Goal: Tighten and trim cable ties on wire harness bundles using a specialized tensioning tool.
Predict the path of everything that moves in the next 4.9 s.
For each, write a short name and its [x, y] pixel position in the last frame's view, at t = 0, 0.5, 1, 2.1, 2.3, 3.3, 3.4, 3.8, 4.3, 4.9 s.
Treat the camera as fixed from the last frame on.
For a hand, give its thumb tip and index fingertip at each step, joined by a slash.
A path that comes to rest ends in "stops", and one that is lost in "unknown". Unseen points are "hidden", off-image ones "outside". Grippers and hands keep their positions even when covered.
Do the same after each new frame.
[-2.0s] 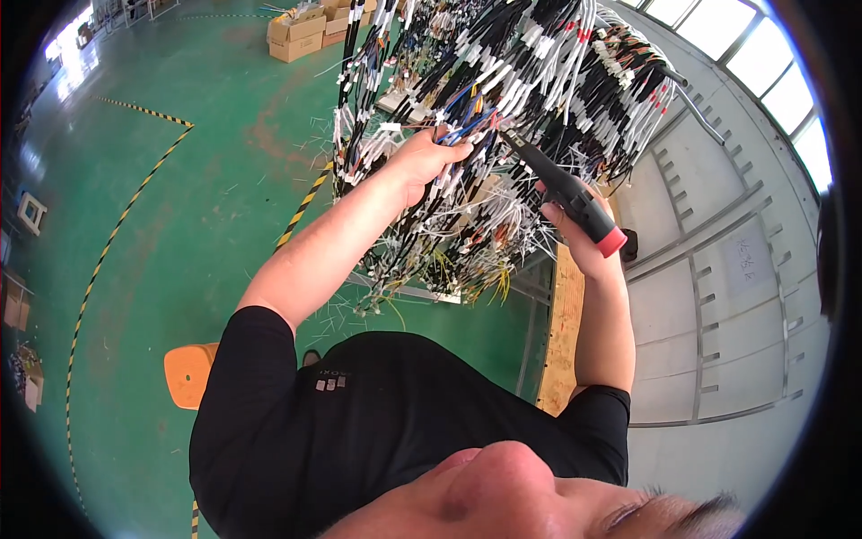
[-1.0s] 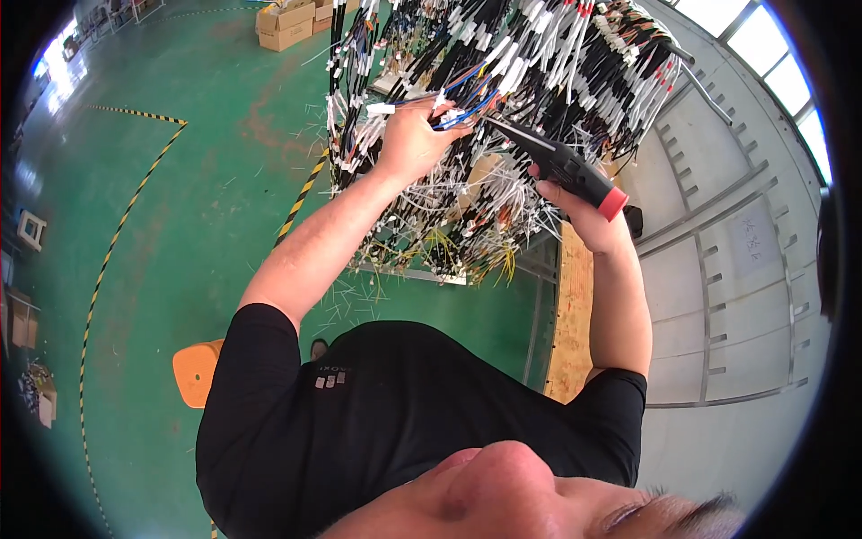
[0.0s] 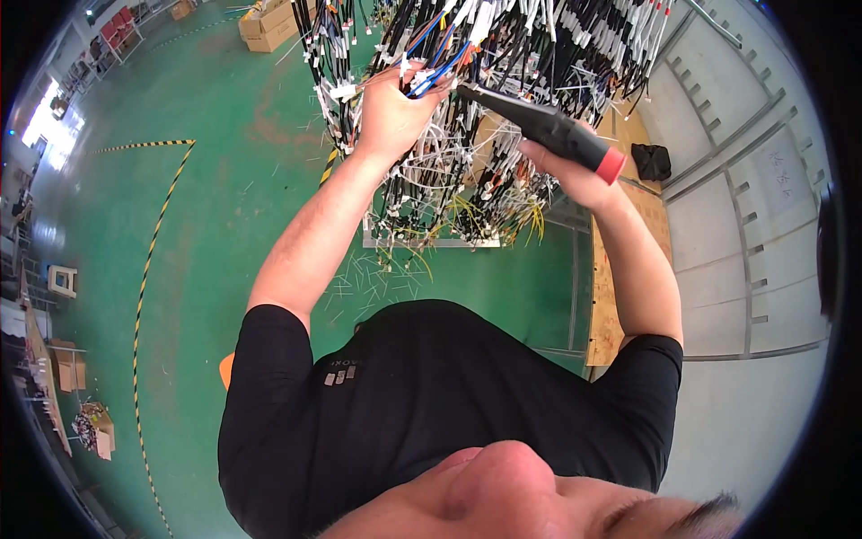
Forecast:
black and red cable tie gun: [552, 129] [520, 178] [464, 208] [483, 166] [468, 186] [475, 221] [476, 225] [474, 240] [480, 239] [484, 240]
black wire harness bundle with white ties: [420, 135] [410, 136] [418, 142] [380, 151] [385, 159] [379, 184] [379, 184] [384, 186] [384, 186] [393, 187]
left hand: [446, 93]/[438, 78] [424, 117]/[430, 92] [450, 160]/[436, 120] [385, 202]/[389, 175] [404, 206]/[401, 182] [388, 209]/[389, 218] [388, 209]/[391, 218] [394, 213]/[396, 217] [393, 228]/[396, 219] [410, 219]/[400, 227]
right hand: [517, 151]/[521, 140] [508, 175]/[517, 148] [483, 206]/[484, 177] [486, 184]/[470, 161] [469, 207]/[455, 186] unknown

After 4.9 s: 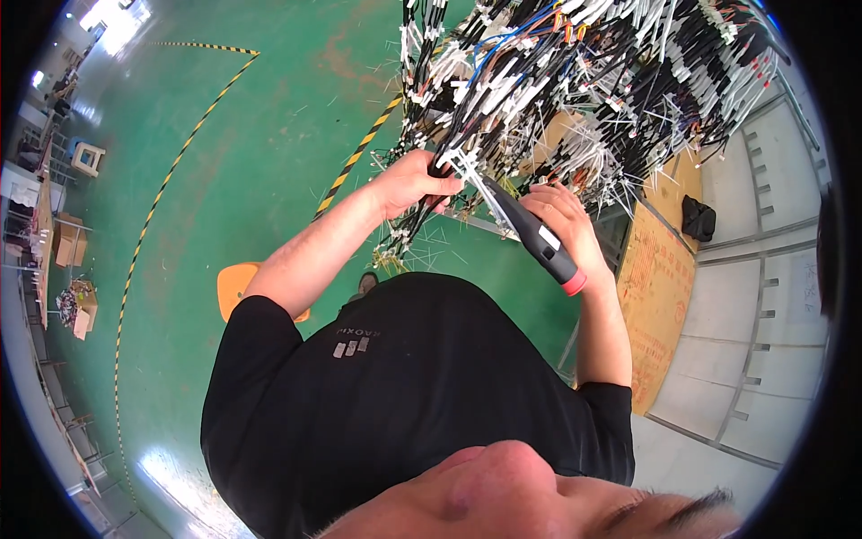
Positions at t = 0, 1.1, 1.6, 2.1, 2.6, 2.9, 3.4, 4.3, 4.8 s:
black and red cable tie gun: [529, 230] [534, 224] [542, 224] [547, 213] [540, 216] [531, 226] [540, 230] [530, 225] [507, 231]
left hand: [463, 184]/[449, 189] [443, 165]/[466, 164] [446, 165]/[456, 180] [450, 169]/[457, 184] [449, 167]/[458, 184] [448, 171]/[453, 189] [438, 168]/[444, 182] [441, 176]/[442, 186] [441, 183]/[431, 182]
right hand: [530, 234]/[530, 208] [524, 233]/[527, 202] [522, 238]/[524, 200] [525, 236]/[526, 199] [520, 231]/[516, 197] [515, 232]/[518, 212] [515, 244]/[519, 201] [523, 228]/[519, 199] [504, 236]/[501, 202]

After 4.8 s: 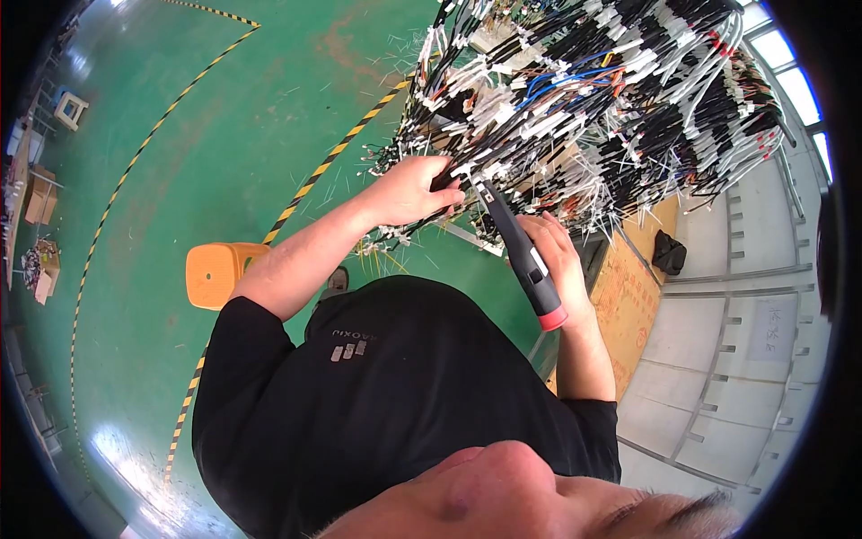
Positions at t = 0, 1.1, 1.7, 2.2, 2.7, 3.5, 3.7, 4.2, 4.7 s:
black and red cable tie gun: [521, 252] [556, 247] [508, 212] [473, 184] [480, 188] [541, 227] [566, 225] [522, 187] [534, 153]
black wire harness bundle with white ties: [469, 156] [461, 151] [470, 165] [445, 156] [441, 168] [407, 143] [414, 133] [412, 143] [418, 135]
left hand: [460, 196]/[448, 192] [450, 193]/[437, 186] [422, 208]/[457, 182] [387, 252]/[395, 198] [351, 251]/[362, 241] [314, 281]/[317, 252] [313, 300]/[309, 229] [304, 302]/[320, 225] [277, 266]/[293, 258]
right hand: [518, 257]/[520, 224] [527, 243]/[543, 218] [495, 240]/[476, 211] [449, 221]/[440, 184] [447, 219]/[455, 175] [516, 242]/[515, 225] [539, 229]/[548, 205] [504, 213]/[497, 179] [506, 169]/[507, 136]

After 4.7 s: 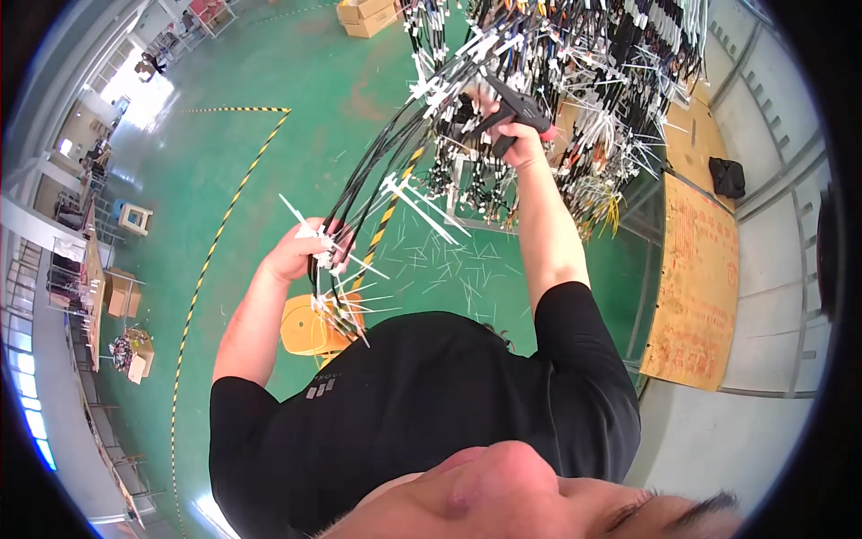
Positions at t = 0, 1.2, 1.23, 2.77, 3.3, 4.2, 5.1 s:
black and red cable tie gun: [520, 108] [510, 183] [508, 184] [534, 227] [521, 283] [494, 295] [576, 274]
black wire harness bundle with white ties: [411, 124] [435, 166] [434, 167] [457, 178] [472, 187] [479, 189] [470, 184]
left hand: [328, 244]/[345, 244] [400, 262]/[418, 231] [401, 262]/[419, 231] [465, 217]/[483, 208] [482, 248]/[498, 237] [480, 240]/[489, 236] [461, 229]/[462, 247]
right hand: [503, 131]/[492, 105] [490, 218]/[479, 187] [489, 218]/[476, 189] [512, 270]/[498, 229] [497, 316]/[494, 277] [488, 311]/[479, 282] [560, 294]/[558, 259]

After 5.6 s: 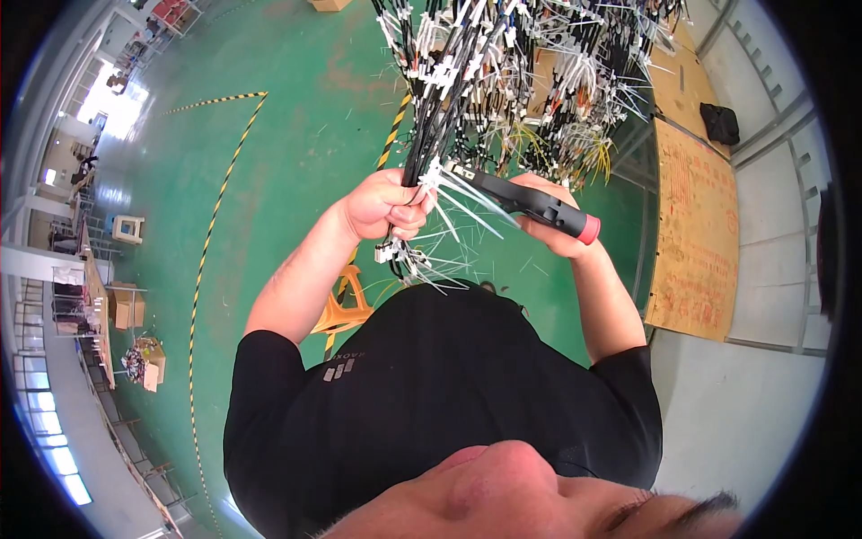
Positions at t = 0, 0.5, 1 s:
left hand: [422, 187]/[423, 207] [436, 188]/[434, 213] [428, 168]/[421, 210]

